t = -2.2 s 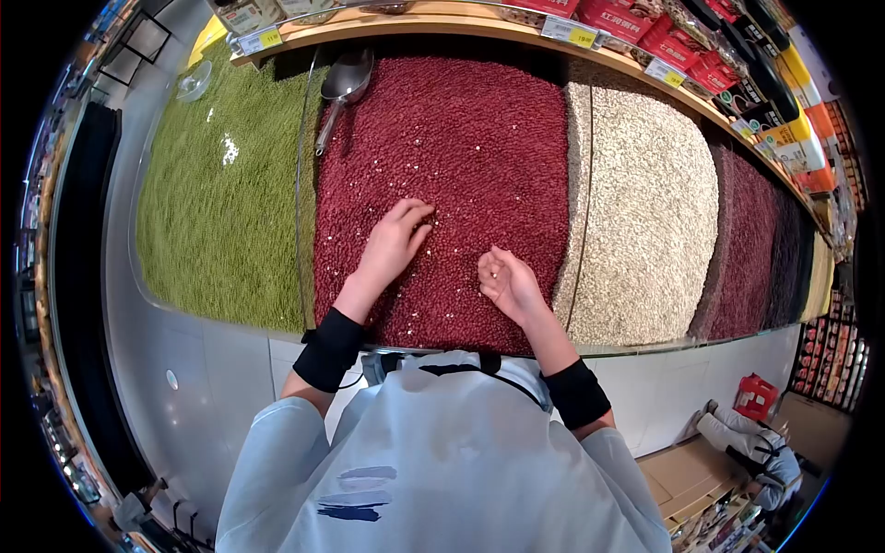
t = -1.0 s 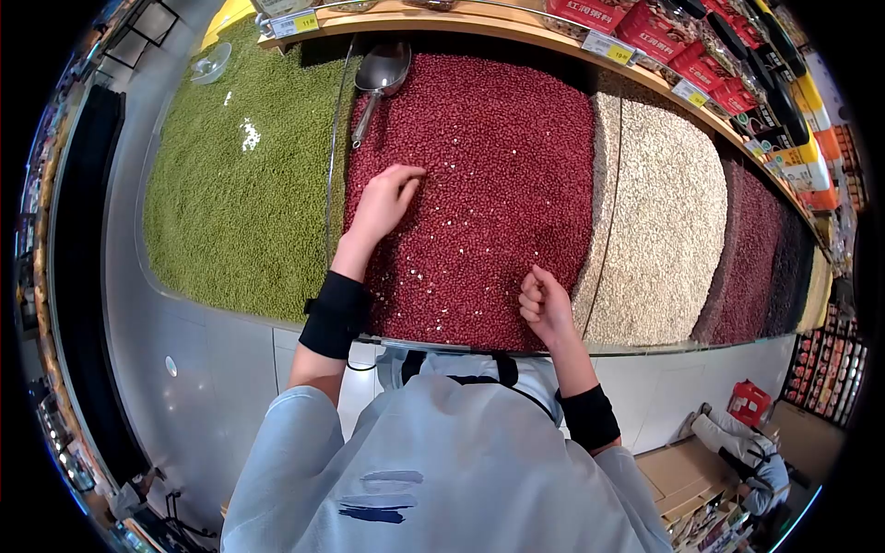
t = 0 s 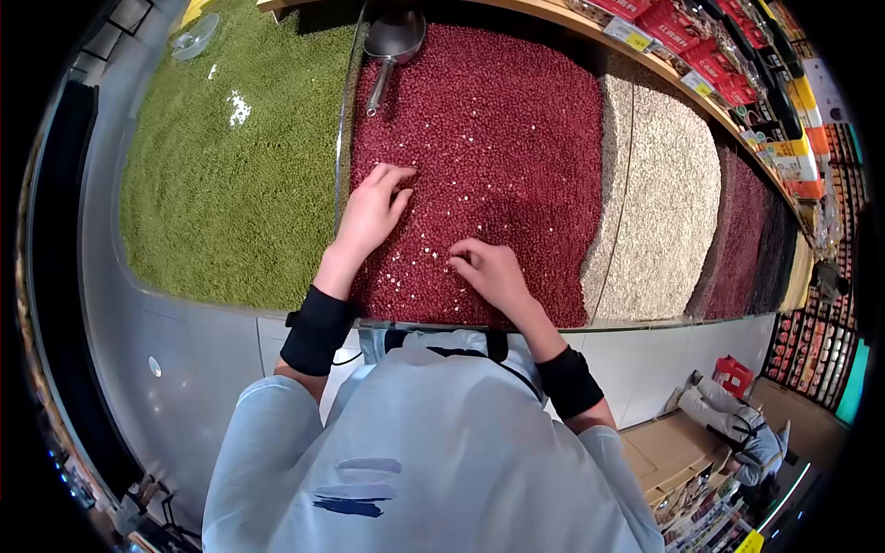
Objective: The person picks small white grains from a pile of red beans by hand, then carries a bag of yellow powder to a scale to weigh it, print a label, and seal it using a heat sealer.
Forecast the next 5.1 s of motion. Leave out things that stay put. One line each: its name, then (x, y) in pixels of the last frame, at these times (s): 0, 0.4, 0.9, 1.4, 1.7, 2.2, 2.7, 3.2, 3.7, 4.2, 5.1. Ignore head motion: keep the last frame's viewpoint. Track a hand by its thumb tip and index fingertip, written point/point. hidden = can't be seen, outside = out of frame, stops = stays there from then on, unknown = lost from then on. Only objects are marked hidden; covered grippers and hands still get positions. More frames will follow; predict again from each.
handful of small white grains: hidden hidden hidden hidden hidden hidden hidden (428, 255) hidden hidden (461, 251)
left hand: (409, 190)/(411, 174) (420, 254)/(420, 244) (416, 248)/(413, 241) (400, 210)/(405, 188) (359, 222)/(357, 210) (354, 208)/(357, 205) (363, 204)/(362, 203) (381, 220)/(386, 198) (369, 205)/(372, 202) (390, 247)/(393, 236) (396, 194)/(395, 182)
right hand: (455, 257)/(457, 250) (433, 252)/(442, 250) (494, 224)/(491, 226) (424, 242)/(425, 230) (425, 238)/(432, 234) (458, 219)/(460, 213) (420, 240)/(428, 235) (427, 221)/(410, 244) (407, 261)/(410, 254) (427, 238)/(424, 248) (457, 222)/(448, 242)

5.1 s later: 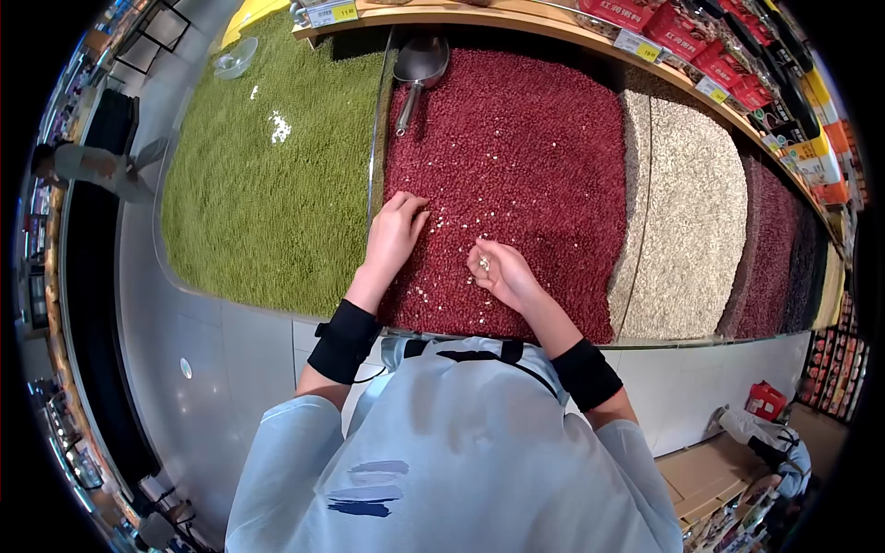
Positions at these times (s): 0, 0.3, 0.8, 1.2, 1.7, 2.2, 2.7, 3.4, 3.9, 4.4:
handful of small white grains: (484, 263) (479, 262) (470, 260) (464, 259) hidden hidden hidden (574, 227) (546, 242) (524, 260)
left hand: (424, 208)/(423, 197) (421, 208)/(421, 202) (415, 239)/(413, 229) (447, 236)/(449, 221) (453, 195)/(456, 184) (462, 209)/(461, 199) (469, 206)/(464, 202) (432, 252)/(430, 223) (531, 242)/(540, 231) (522, 255)/(524, 246)
right hand: (481, 235)/(472, 253) (457, 222)/(457, 225) (440, 220)/(443, 213) (463, 219)/(440, 251) (500, 216)/(493, 225) (479, 217)/(482, 215) (526, 217)/(518, 221) (614, 206)/(575, 175) (587, 209)/(537, 184) (551, 222)/(513, 209)

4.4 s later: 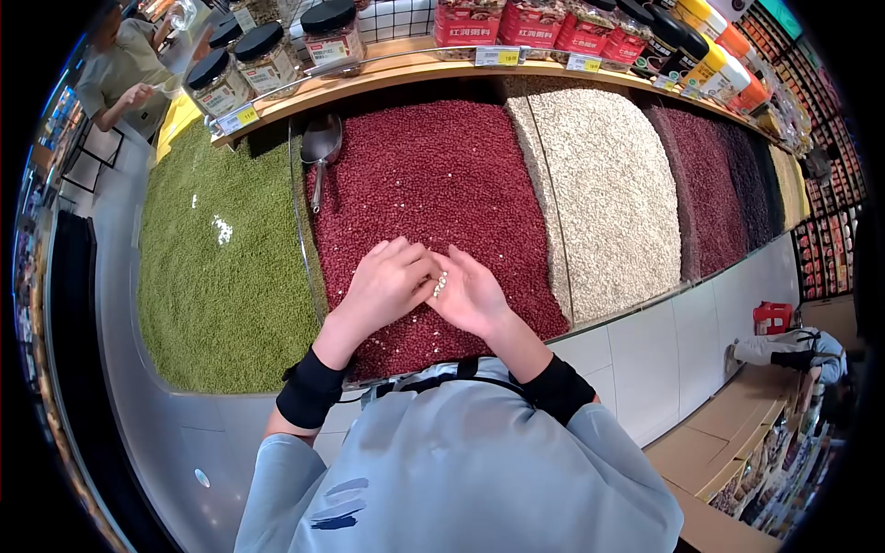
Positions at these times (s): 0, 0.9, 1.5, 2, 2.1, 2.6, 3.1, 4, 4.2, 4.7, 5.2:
left hand: (432, 279)/(430, 272) (368, 273)/(371, 257) (362, 274)/(363, 260) (398, 186)/(394, 176) (396, 184)/(391, 178) (390, 178)/(385, 174) (494, 157)/(510, 117) (392, 271)/(396, 258) (389, 277)/(393, 263) (393, 281)/(398, 269) (410, 286)/(414, 275)
right hand: (452, 244)/(416, 244) (553, 188)/(562, 169) (476, 150)/(475, 144) (538, 132)/(539, 122) (578, 137)/(585, 121) (452, 176)/(453, 169) (458, 173)/(460, 168) (502, 255)/(504, 250) (499, 255)/(502, 249) (582, 210)/(582, 208) (504, 256)/(507, 253)

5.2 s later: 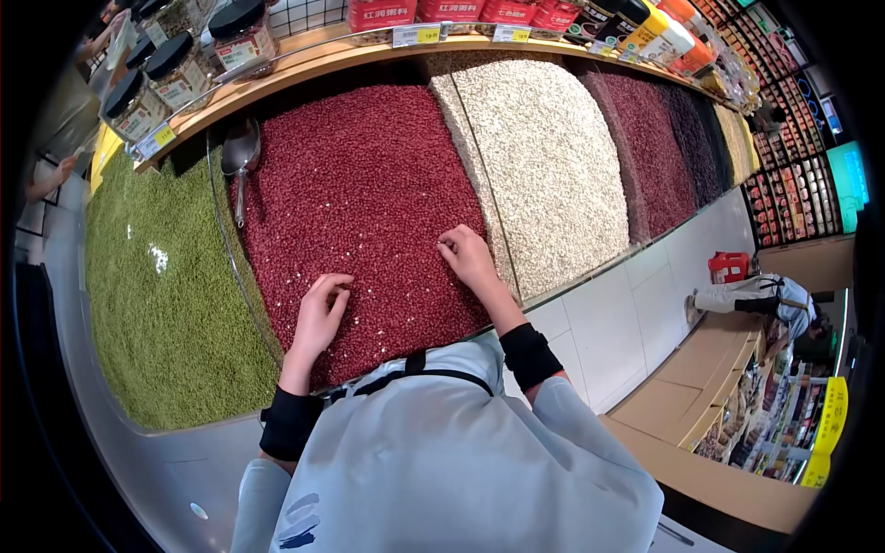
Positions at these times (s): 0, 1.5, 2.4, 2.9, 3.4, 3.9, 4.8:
left hand: (345, 290)/(348, 276) (397, 187)/(405, 166) (343, 261)/(351, 245) (314, 217)/(315, 189) (313, 303)/(304, 281) (290, 270)/(286, 247) (322, 256)/(317, 253)
right hand: (439, 242)/(443, 238) (512, 213)/(492, 199) (460, 262)/(463, 258) (427, 221)/(427, 214) (369, 277)/(360, 260) (391, 236)/(383, 217) (356, 241)/(354, 236)

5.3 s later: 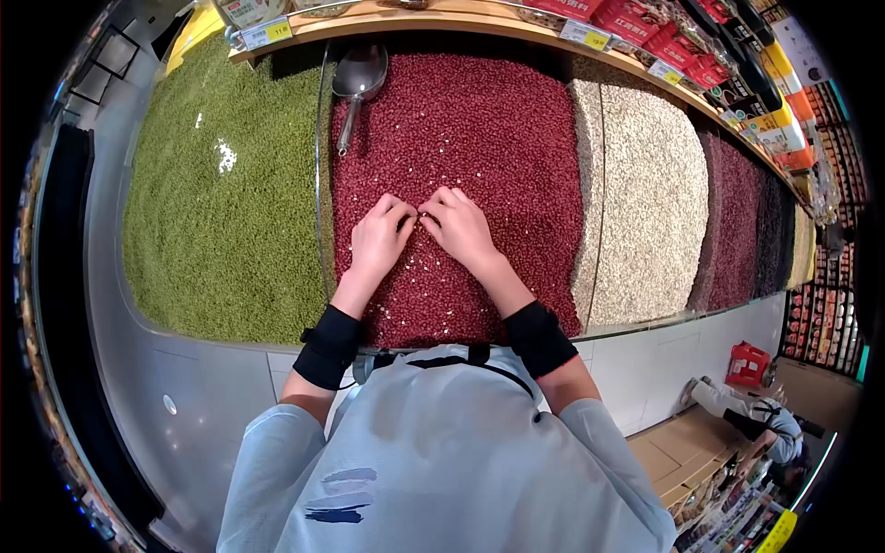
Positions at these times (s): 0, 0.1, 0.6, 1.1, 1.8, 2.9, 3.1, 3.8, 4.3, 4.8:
clear plastic bag of yellow powder: hidden hidden hidden hidden hidden (58, 209) (58, 209) (58, 209) (58, 209) (86, 262)
left hand: (413, 215)/(410, 210) (409, 216)/(406, 211) (424, 236)/(422, 226) (416, 218)/(414, 213) (462, 227)/(460, 219) (347, 246)/(342, 247) (346, 245)/(342, 244) (338, 348)/(313, 314) (107, 387)/(103, 359) (73, 373)/(71, 355)
right hand: (425, 216)/(425, 206) (424, 215)/(425, 207) (456, 206)/(446, 213) (498, 223)/(496, 226) (512, 215)/(503, 223) (528, 247)/(530, 225) (501, 262)/(499, 245) (642, 181)/(650, 160) (64, 303)/(50, 236) (45, 292)/(43, 291)

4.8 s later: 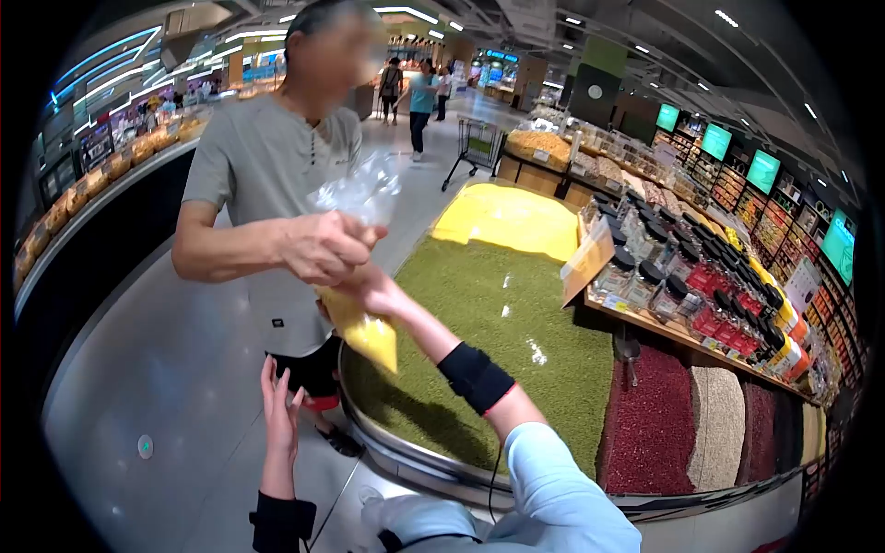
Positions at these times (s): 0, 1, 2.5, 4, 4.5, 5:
clear plastic bag of yellow powder: (359, 311) (250, 327) (326, 178) (416, 122) (437, 119) (450, 112)
left hand: (278, 375)/(269, 354) (185, 281)/(206, 275) (328, 150)/(333, 154) (423, 108)/(420, 111) (439, 98)/(436, 100) (451, 96)/(448, 98)
right hand: (331, 270)/(322, 262) (224, 279)/(230, 276) (333, 150)/(338, 146) (423, 120)/(425, 122) (447, 116)/(442, 115) (450, 109)/(445, 110)

